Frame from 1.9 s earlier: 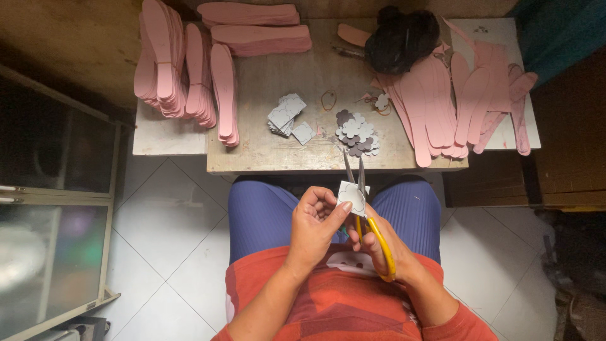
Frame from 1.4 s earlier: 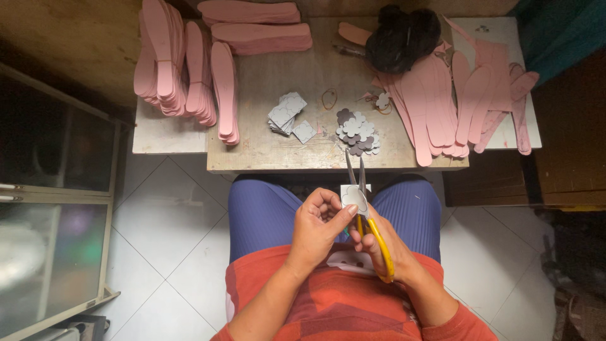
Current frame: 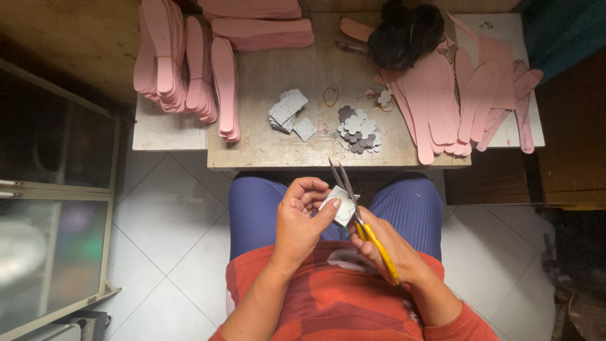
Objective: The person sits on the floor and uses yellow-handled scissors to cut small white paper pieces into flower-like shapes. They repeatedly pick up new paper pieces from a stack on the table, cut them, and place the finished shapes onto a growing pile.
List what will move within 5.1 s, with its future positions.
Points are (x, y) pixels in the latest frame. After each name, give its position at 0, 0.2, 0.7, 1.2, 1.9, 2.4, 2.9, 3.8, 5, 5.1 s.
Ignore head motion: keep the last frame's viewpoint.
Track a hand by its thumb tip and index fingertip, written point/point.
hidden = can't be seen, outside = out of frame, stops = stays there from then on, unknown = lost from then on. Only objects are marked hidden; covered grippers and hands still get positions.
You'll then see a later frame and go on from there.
small white paper piece: (340, 205) (337, 205) (334, 193) (333, 196) (328, 192) (333, 197) (329, 193) (331, 189) stops
left hand: (336, 202)/(325, 185) (333, 202)/(322, 183) (340, 196)/(322, 172) (341, 201)/(324, 172) (330, 198)/(315, 171) (338, 200)/(320, 171) (332, 198)/(311, 165) (335, 197)/(315, 168) (324, 194)/(304, 162) (324, 192)/(304, 162)
right hand: (365, 247)/(349, 228) (366, 248)/(349, 230) (358, 241)/(351, 228) (361, 242)/(351, 226) (363, 244)/(357, 235) (360, 242)/(345, 221) (361, 245)/(354, 232) (357, 244)/(348, 227) (353, 248)/(362, 239) (354, 247)/(359, 239)

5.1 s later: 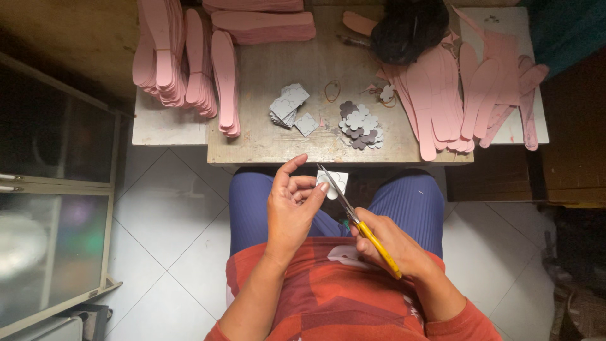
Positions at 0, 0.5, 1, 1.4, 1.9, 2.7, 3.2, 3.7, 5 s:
yellow-handled scissors: (356, 220) (360, 214) (365, 211) (364, 211) (362, 213) stops
small white paper piece: (331, 184) (337, 188) (351, 194) (350, 194) (348, 200) (340, 197) (337, 196) stops
left hand: (325, 188)/(305, 158) (334, 194)/(328, 174) (354, 203)/(350, 195) (355, 204)/(352, 203) (346, 199)/(343, 188) (338, 196)/(331, 179) (339, 195)/(326, 173) (338, 196)/(324, 171) (342, 199)/(329, 174)
right hand: (354, 244)/(360, 235) (369, 241)/(345, 227) (374, 237)/(343, 204) (370, 239)/(345, 206) (366, 242)/(344, 196) (365, 242)/(350, 224) (361, 240)/(347, 219) (363, 244)/(351, 227) (363, 243)/(353, 226)

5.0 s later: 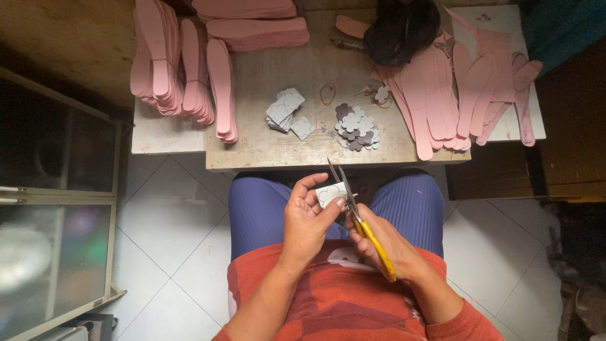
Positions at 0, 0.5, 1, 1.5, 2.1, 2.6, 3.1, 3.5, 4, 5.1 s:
small white paper piece: (332, 195) (327, 187) (334, 191) (332, 189) (331, 188) (334, 192) (334, 194) (333, 192) (347, 198) (341, 200)
left hand: (340, 201)/(326, 176) (328, 194)/(311, 171) (336, 198)/(320, 174) (332, 196)/(313, 169) (327, 195)/(304, 163) (330, 198)/(308, 163) (329, 197)/(311, 166) (330, 197)/(313, 168) (347, 204)/(346, 205) (339, 199)/(338, 192)
right hand: (361, 244)/(351, 228) (353, 243)/(356, 234) (358, 243)/(342, 218) (359, 242)/(352, 229) (353, 248)/(353, 230) (356, 248)/(354, 232) (364, 248)/(346, 233) (364, 247)/(355, 237) (370, 246)/(341, 198) (358, 244)/(339, 219)

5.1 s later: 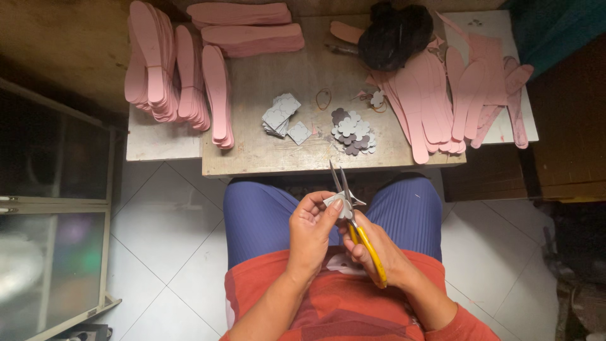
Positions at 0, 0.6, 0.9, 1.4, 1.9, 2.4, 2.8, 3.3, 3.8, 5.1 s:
small white paper piece: (339, 205) (341, 209) (336, 209) (331, 206) (331, 200) (331, 201) (327, 199) (331, 201) (325, 197) (330, 196)
left hand: (337, 204)/(336, 197) (339, 209)/(337, 197) (333, 207)/(330, 191) (329, 203)/(318, 180) (335, 203)/(320, 180) (335, 204)/(320, 179) (330, 201)/(313, 176) (336, 204)/(318, 178) (327, 200)/(309, 175) (332, 204)/(312, 177)
right hand: (357, 249)/(337, 224) (358, 248)/(340, 210) (358, 252)/(340, 221) (354, 251)/(350, 239) (354, 245)/(339, 229) (357, 247)/(344, 231) (358, 246)/(349, 239) (356, 248)/(346, 231) (356, 251)/(351, 240) (358, 251)/(348, 236)

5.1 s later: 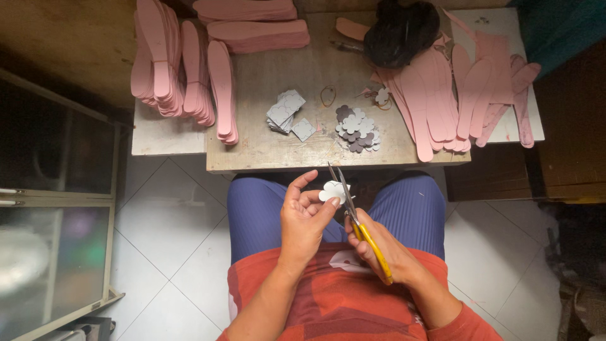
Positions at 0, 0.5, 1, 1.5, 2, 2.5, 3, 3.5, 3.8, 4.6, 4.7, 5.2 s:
small white paper piece: (333, 193) (330, 193) (330, 193) (340, 198) (344, 200) (349, 202) (345, 204) (345, 207) (341, 207) (335, 201) stops
left hand: (335, 201)/(316, 173) (326, 200)/(307, 171) (324, 197)/(309, 171) (334, 202)/(329, 188) (338, 199)/(330, 191) (346, 208)/(340, 196) (342, 202)/(337, 192) (344, 208)/(339, 194) (340, 206)/(334, 191) (329, 196)/(316, 178) (337, 200)/(321, 178) (342, 203)/(329, 179)
right hand: (361, 247)/(351, 232) (353, 250)/(357, 238) (361, 249)/(346, 241) (362, 246)/(343, 232) (377, 244)/(345, 231) (373, 245)/(341, 218) (361, 244)/(340, 220) (364, 247)/(342, 206) (364, 246)/(343, 224) (359, 244)/(351, 236) (361, 241)/(348, 235) (362, 242)/(341, 208)

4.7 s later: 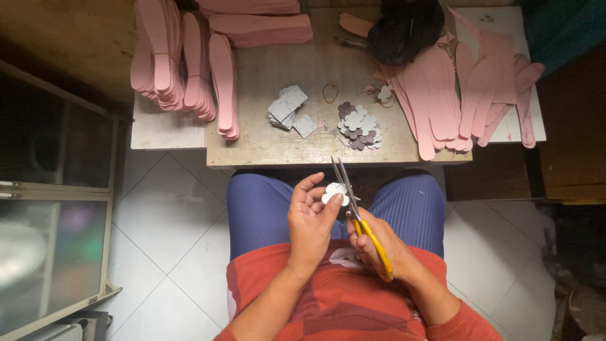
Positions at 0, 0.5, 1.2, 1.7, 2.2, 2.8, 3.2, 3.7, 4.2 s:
left hand: (337, 197)/(322, 175) (342, 201)/(330, 176) (336, 197)/(323, 172) (342, 198)/(326, 174) (342, 200)/(327, 175) (331, 195)/(315, 171) (337, 198)/(322, 173) (326, 195)/(306, 165) (330, 196)/(319, 172)
right hand: (362, 239)/(348, 232) (363, 240)/(341, 205) (368, 240)/(355, 233) (364, 241)/(344, 225) (366, 244)/(350, 229) (359, 246)/(353, 234) (360, 246)/(351, 231) (359, 250)/(360, 240) (360, 247)/(342, 231)

